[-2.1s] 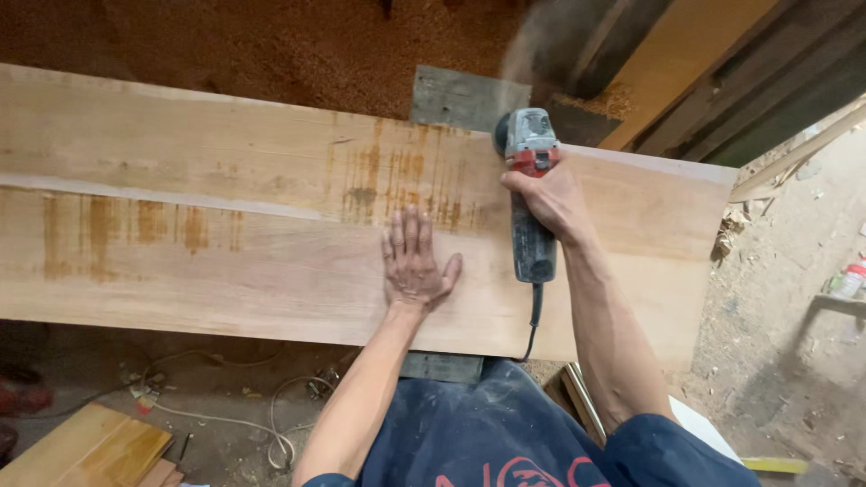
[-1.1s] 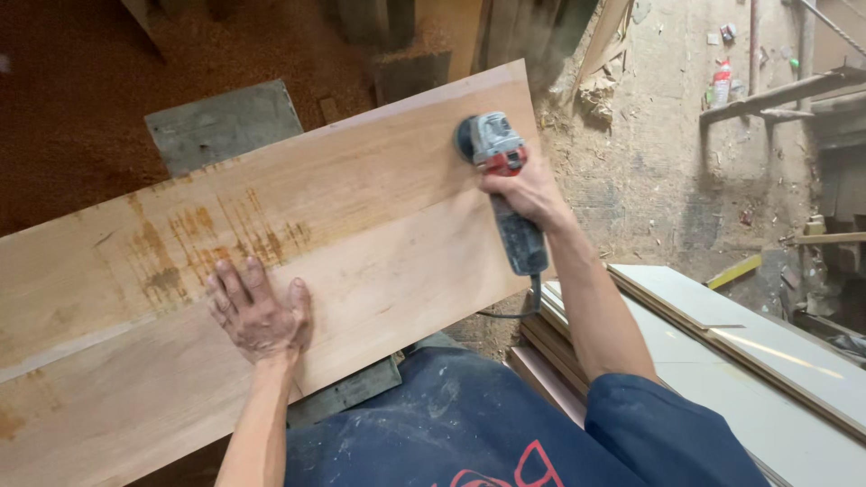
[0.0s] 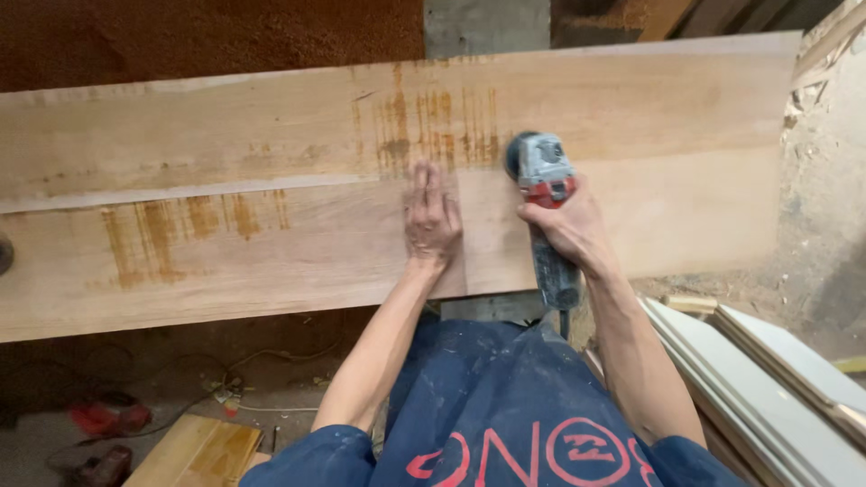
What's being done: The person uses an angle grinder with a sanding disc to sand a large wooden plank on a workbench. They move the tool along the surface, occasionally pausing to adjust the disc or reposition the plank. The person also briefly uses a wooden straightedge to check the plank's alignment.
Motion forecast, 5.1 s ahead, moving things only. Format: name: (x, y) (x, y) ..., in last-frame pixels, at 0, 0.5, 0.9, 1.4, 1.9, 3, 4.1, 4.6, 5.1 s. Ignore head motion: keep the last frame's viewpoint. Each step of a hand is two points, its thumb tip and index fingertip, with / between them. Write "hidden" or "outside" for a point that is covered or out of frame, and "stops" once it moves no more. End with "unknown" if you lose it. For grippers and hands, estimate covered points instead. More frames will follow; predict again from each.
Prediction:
grey and red angle grinder: (548, 216) (481, 280) (454, 296) (535, 320) (548, 331) (314, 248) (399, 204) (313, 171) (442, 133)
left hand: (449, 197)/(428, 163) (334, 210)/(308, 174) (342, 211)/(314, 173) (344, 212)/(314, 176) (344, 215)/(315, 177) (229, 213)/(189, 172) (275, 204)/(236, 155) (280, 203)/(237, 154) (294, 204)/(248, 157)
right hand: (523, 210)/(545, 189) (455, 283)/(493, 248) (433, 301)/(467, 262) (507, 320)/(543, 293) (520, 328)/(557, 295) (281, 246)/(326, 212) (370, 196)/(395, 167) (273, 168)/(332, 130) (409, 118)/(428, 99)

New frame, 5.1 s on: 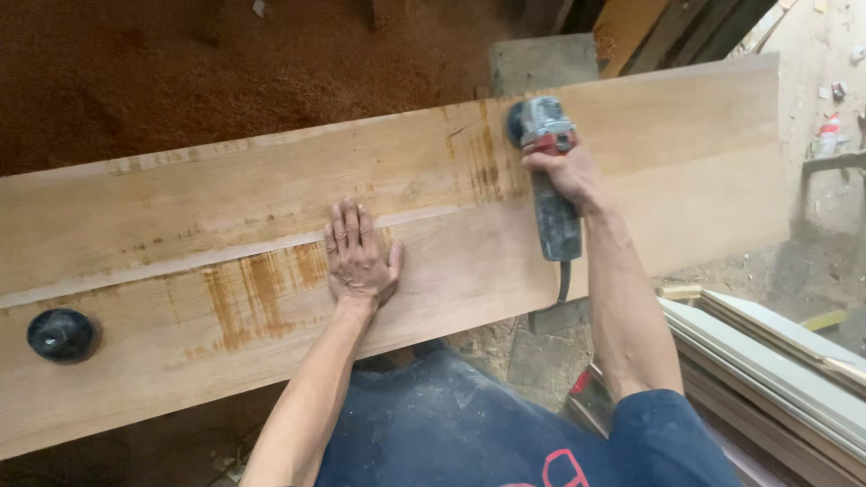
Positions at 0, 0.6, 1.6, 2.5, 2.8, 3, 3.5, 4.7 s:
grey and red angle grinder: (552, 173) (349, 172) (562, 126) (413, 145) (524, 132) (572, 137) (452, 191) (416, 233)
left hand: (399, 244)/(358, 204) (397, 242)/(358, 202) (397, 245)/(351, 205) (391, 233)/(353, 192) (390, 230)/(351, 192) (391, 232)/(354, 193) (381, 232)/(340, 191) (359, 227)/(326, 191)
right hand: (526, 162)/(533, 144) (324, 176)/(338, 152) (538, 114)/(541, 102) (384, 148)/(395, 127) (501, 131)/(505, 118) (547, 128)/(549, 117) (425, 192)/(445, 159) (391, 239)/(410, 206)

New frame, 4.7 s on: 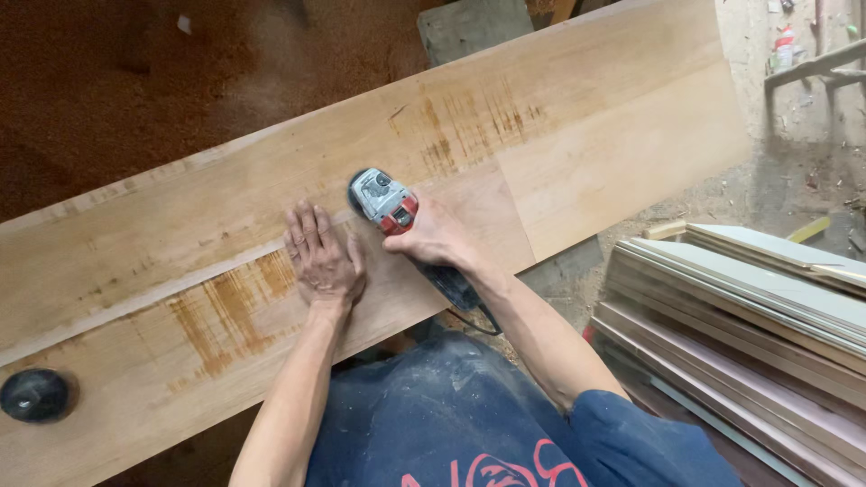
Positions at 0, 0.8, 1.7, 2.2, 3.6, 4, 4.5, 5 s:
grey and red angle grinder: (411, 233) (572, 161) (483, 141) (352, 165) (472, 185) (484, 233) (464, 280) (489, 295)
left hand: (354, 235)/(315, 206) (361, 239)/(319, 208) (372, 235)/(324, 206) (369, 235)/(312, 212) (345, 236)/(303, 211) (337, 239)/(296, 213) (333, 232)/(301, 205) (324, 269)/(307, 234)
right hand: (389, 243)/(401, 207) (547, 154)/(555, 137) (454, 138)/(473, 109) (319, 172)/(325, 149) (446, 190)/(463, 155) (459, 238)/(479, 200) (442, 287)/(458, 254) (463, 299)/(482, 269)

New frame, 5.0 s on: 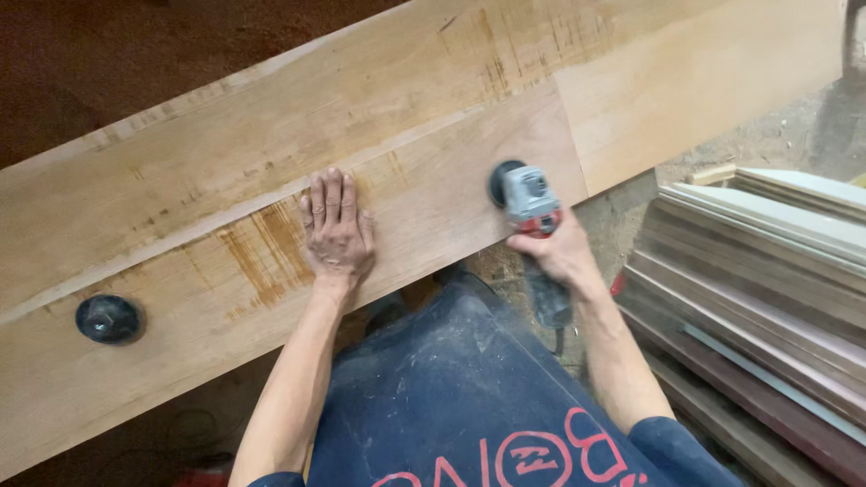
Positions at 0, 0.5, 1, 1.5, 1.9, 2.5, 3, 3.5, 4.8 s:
grey and red angle grinder: (539, 239) (586, 228) (510, 269) (644, 215) (486, 223) (434, 204) (344, 217) (510, 173) (550, 236)
left hand: (364, 209)/(346, 171) (370, 200)/(350, 164) (372, 201)/(347, 163) (376, 201)/(352, 162) (343, 206)/(312, 168) (290, 218)/(245, 192) (285, 214)/(246, 188) (292, 211)/(243, 185) (362, 197)/(329, 164)
right hand: (509, 242)/(531, 210) (558, 230)/(585, 196) (494, 279)/(512, 228) (621, 207)/(635, 185) (460, 233)/(473, 205) (399, 205)/(429, 168) (317, 226)/(343, 175) (478, 166)/(496, 149) (535, 238)/(561, 198)

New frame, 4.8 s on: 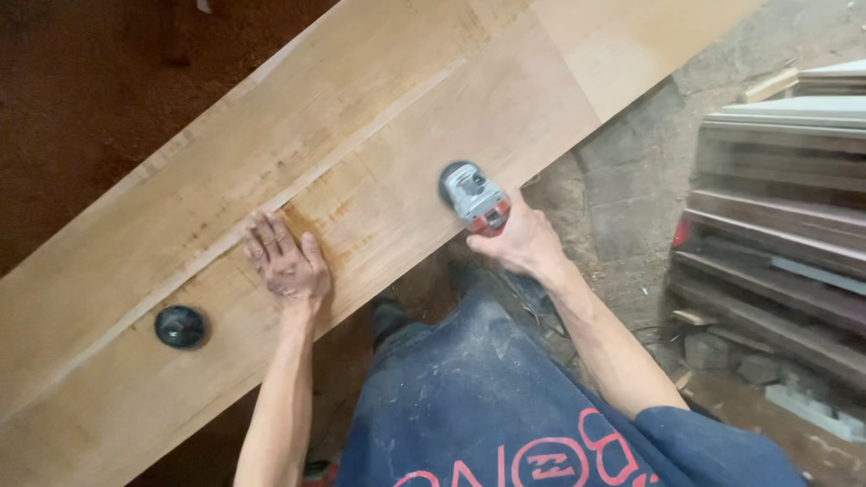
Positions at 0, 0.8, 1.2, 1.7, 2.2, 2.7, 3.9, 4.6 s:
grey and red angle grinder: (495, 234) (575, 223) (486, 240) (478, 201) (411, 216) (491, 151) (398, 342) (409, 319)
black round sanding pad: (179, 326) (179, 326) (179, 326) (179, 326) (179, 326) (179, 326) (369, 453) outside
left hand: (309, 236)/(269, 214) (355, 225)/(334, 195) (345, 226)/(319, 197) (336, 230)/(301, 207) (338, 226)/(303, 203) (338, 226)/(307, 204) (387, 403)/(375, 416) (384, 424)/(396, 407)
right hand: (474, 241)/(502, 190) (549, 221)/(579, 193) (458, 246)/(483, 206) (448, 208)/(465, 180) (389, 231)/(404, 181) (469, 125)/(468, 125) (385, 332)/(381, 332) (388, 290)/(386, 310)

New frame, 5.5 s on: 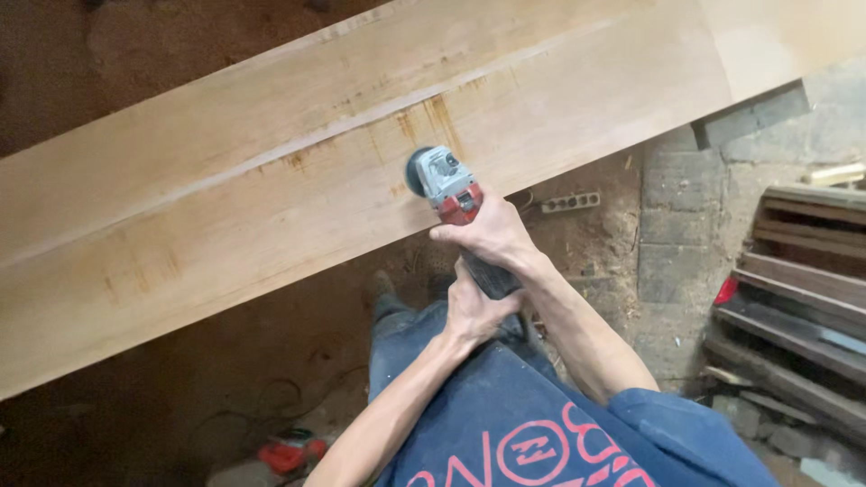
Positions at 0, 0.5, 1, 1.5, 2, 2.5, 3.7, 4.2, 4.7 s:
grey and red angle grinder: (464, 219) (507, 221) (561, 209) (500, 238) (577, 180) (496, 186) (585, 112) (417, 135) (522, 104)
left hand: (526, 290)/(470, 241) (406, 153)/(374, 114) (407, 147)/(382, 106) (400, 143)/(375, 105) (400, 142)/(373, 101) (393, 143)/(368, 101) (387, 145)/(352, 106) (360, 144)/(319, 119) (378, 139)/(341, 113)
right hand: (436, 228)/(458, 199) (491, 226)/(514, 191) (539, 209)/(564, 188) (483, 246)/(503, 207) (553, 178)/(569, 164) (471, 196)/(490, 163) (559, 108)/(568, 93) (394, 143)/(417, 96) (498, 111)/(516, 76)

